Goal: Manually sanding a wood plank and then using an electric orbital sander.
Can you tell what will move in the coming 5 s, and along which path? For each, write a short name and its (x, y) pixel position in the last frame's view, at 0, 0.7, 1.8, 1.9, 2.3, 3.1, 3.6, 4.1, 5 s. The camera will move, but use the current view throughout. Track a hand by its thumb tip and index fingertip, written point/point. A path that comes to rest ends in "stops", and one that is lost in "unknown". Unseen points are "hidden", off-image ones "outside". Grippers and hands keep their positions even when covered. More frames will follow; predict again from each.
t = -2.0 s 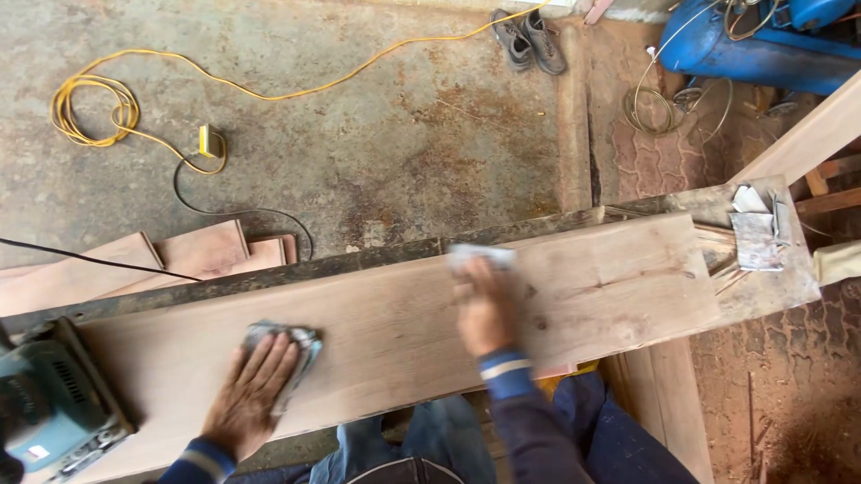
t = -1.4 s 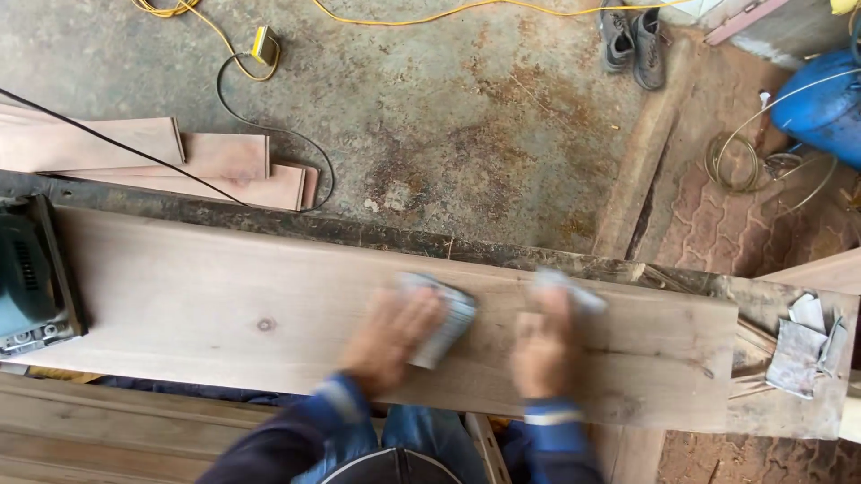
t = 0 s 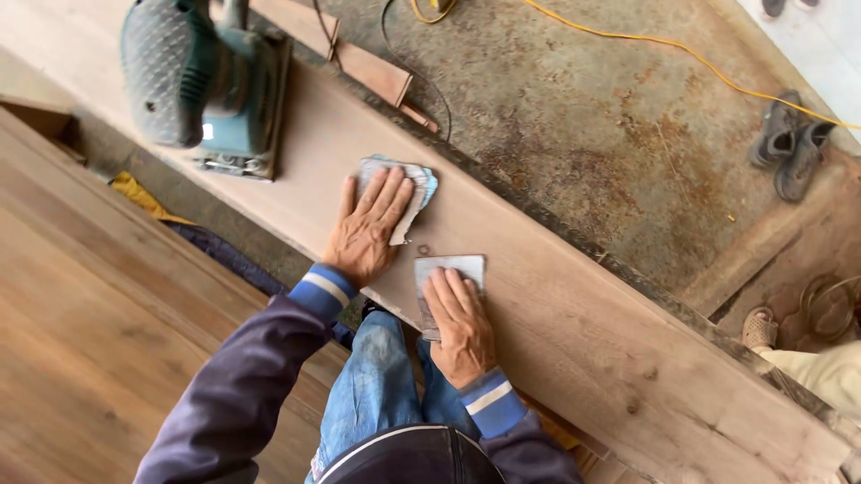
crumpled blue-edged sandpaper pad: (401, 192) (385, 187) (566, 359) (513, 326) outside outside (339, 205) (342, 251) (175, 312)
flat grey sandpaper sheet: (449, 280) (460, 296) outside outside outside outside (611, 328) (592, 315) (574, 330)
left hand: (396, 234)/(412, 182) (382, 229)/(396, 178) (522, 370)/(572, 372) (477, 342)/(527, 344) outside outside (350, 242)/(350, 194) (325, 292)/(353, 238) (195, 327)/(163, 290)
right hand: (441, 328)/(427, 281) (469, 330)/(441, 307) outside outside outside outside (554, 345)/(586, 317) (550, 328)/(569, 302) (538, 361)/(551, 330)

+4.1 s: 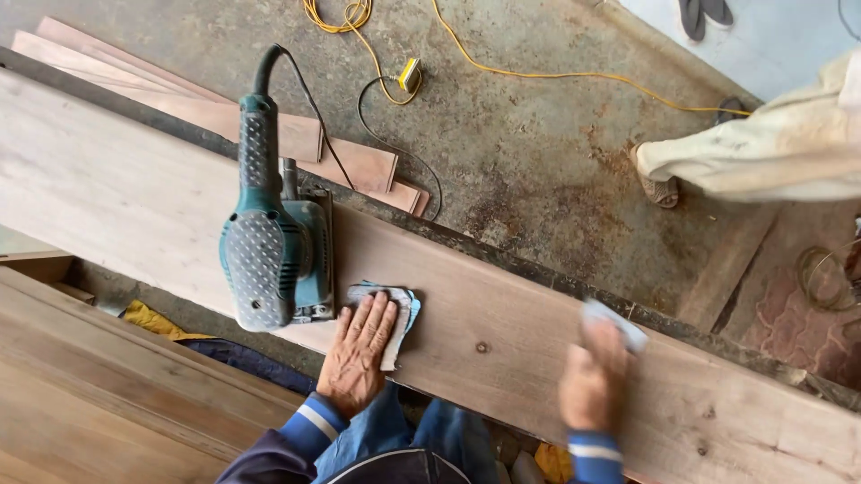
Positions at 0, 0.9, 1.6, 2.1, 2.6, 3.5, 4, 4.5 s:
crumpled blue-edged sandpaper pad: (387, 316) (258, 403) (163, 226) (136, 167) (59, 103) outside (13, 78) outside
flat grey sandpaper sheet: (613, 327) (599, 342) (552, 354) (440, 295) (348, 246) (332, 168) (296, 164) (268, 161)
left hand: (379, 356)/(396, 303) (277, 413)/(246, 385) (167, 256)/(147, 205) (156, 199)/(138, 152) (78, 144)/(56, 83) outside (40, 119)/(15, 63) outside
right hand: (580, 345)/(590, 320) (574, 377)/(579, 347) (516, 369)/(534, 346) unknown

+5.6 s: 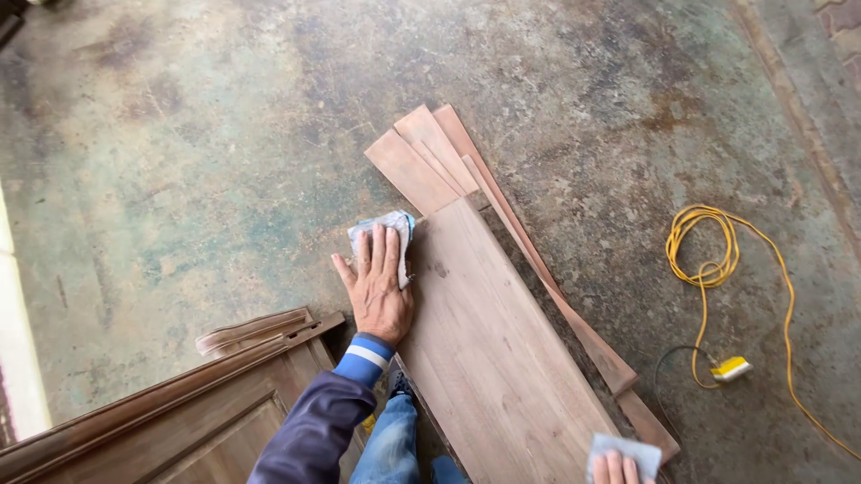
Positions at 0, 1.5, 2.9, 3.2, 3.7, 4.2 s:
crumpled blue-edged sandpaper pad: (385, 239) (330, 269) (326, 277) (325, 264) (345, 260) (423, 269)
flat grey sandpaper sheet: (624, 457) (545, 477) (497, 470) (427, 297) (497, 400) outside
left hand: (400, 278)/(392, 226) (353, 293)/(332, 268) (353, 295)/(319, 271) (350, 283)/(319, 261) (371, 287)/(337, 259) (418, 312)/(429, 263)
right hand: (576, 461)/(593, 433) outside/(516, 450) outside/(474, 454) (412, 347)/(411, 303) (470, 430)/(475, 392) outside

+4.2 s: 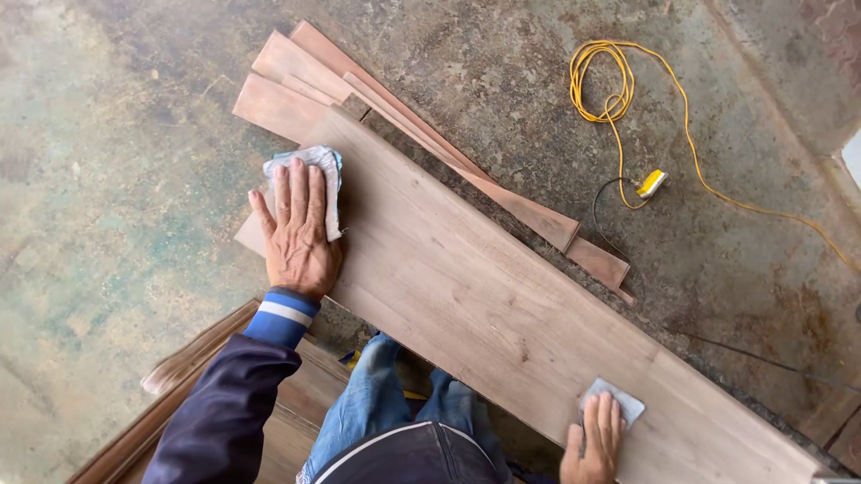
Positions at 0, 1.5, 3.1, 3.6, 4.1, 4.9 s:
teal electric orbital sander: hidden outside outside outside (720, 471) (757, 480)
crumpled blue-edged sandpaper pad: (312, 181) (313, 212) hidden hidden hidden outside
flat grey sandpaper sheet: (612, 403) (719, 428) hidden hidden hidden outside
left hand: (331, 229)/(314, 171) (338, 249)/(321, 214) unknown
right hand: (571, 422)/(588, 392) (638, 402)/(689, 394) outside outside outside outside/(754, 467)

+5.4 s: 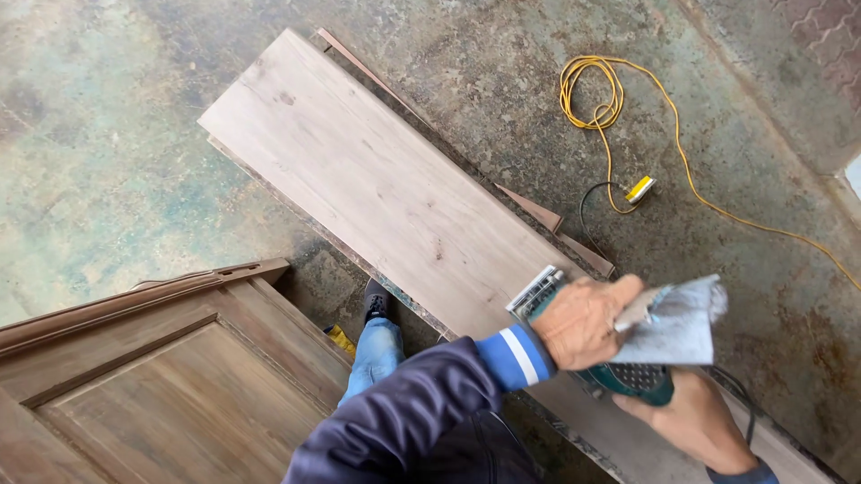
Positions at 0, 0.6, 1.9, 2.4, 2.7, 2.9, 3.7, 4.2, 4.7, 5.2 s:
teal electric orbital sander: (612, 360) (527, 283) (620, 326) (500, 226) (545, 276) (610, 327) (601, 372) (525, 324) (580, 409) (492, 322)
crumpled blue-edged sandpaper pad: (643, 307) (509, 199) (648, 248) (485, 129) (542, 183) (630, 246) (604, 294) (505, 234) (597, 344) (469, 244)
flat grey sandpaper sheet: (675, 327) (550, 213) (671, 270) (520, 147) (574, 201) (655, 266) (639, 309) (542, 247) (626, 358) (507, 251)
left hand: (629, 326)/(631, 303) (514, 211)/(513, 195) (624, 267)/(623, 250) (492, 135)/(480, 131) (538, 198)/(532, 185) (610, 269)/(607, 248) (592, 314)/(598, 290) (510, 246)/(506, 229) (586, 368)/(583, 340) (468, 257)/(470, 234)
right hand: (614, 398)/(636, 358) (533, 326)/(551, 302) (624, 358)/(637, 338) (514, 267)/(532, 244) (555, 312)/(566, 284) (614, 361)/(625, 340) (601, 398)/(616, 380) (539, 357)/(551, 339) (595, 436)/(614, 411) (508, 353)/(527, 331)

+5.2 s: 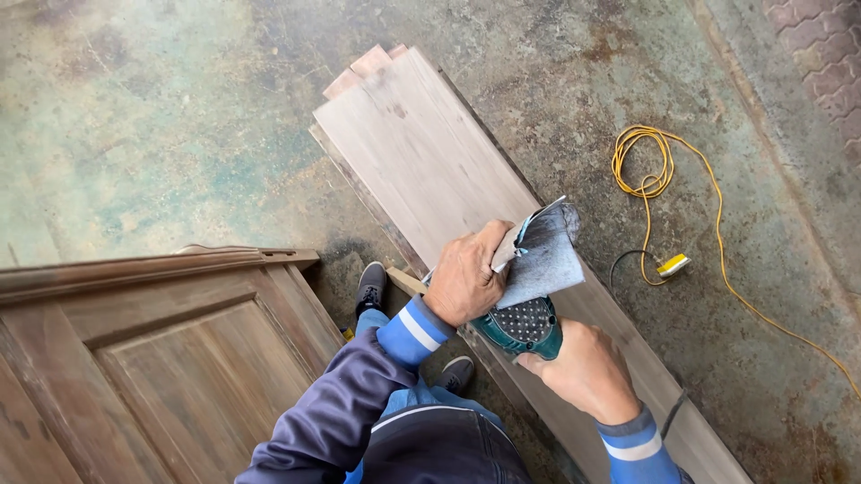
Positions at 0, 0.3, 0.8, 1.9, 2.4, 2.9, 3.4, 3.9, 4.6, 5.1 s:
teal electric orbital sander: (518, 323) (453, 232) (391, 138) (562, 388) (441, 224) (451, 217) (545, 330) (460, 143) (587, 306) (645, 376)
crumpled blue-edged sandpaper pad: (511, 245) (438, 155) (367, 50) (617, 349) (432, 148) (454, 138) (596, 266) (462, 47) (648, 231) (732, 317)
flat grey sandpaper sheet: (546, 258) (473, 168) (404, 61) (638, 367) (467, 160) (484, 152) (610, 284) (493, 63) (659, 255) (738, 341)
left hand: (507, 256)/(515, 235) (441, 167)/(444, 141) (383, 51)/(380, 39) (593, 369)/(590, 343) (430, 161)/(440, 133) (448, 157)/(458, 124) (563, 287)/(565, 262) (462, 64)/(462, 44) (616, 251)/(617, 231) (689, 336)/(692, 316)
right hand: (522, 359)/(544, 343) (462, 274)/(482, 262) (402, 187)/(422, 179) (568, 444)/(593, 406) (448, 262)/(469, 257) (453, 266)/(478, 261) (545, 390)/(569, 385) (467, 191)/(490, 180) (587, 359)/(608, 354) (655, 434)/(678, 432)

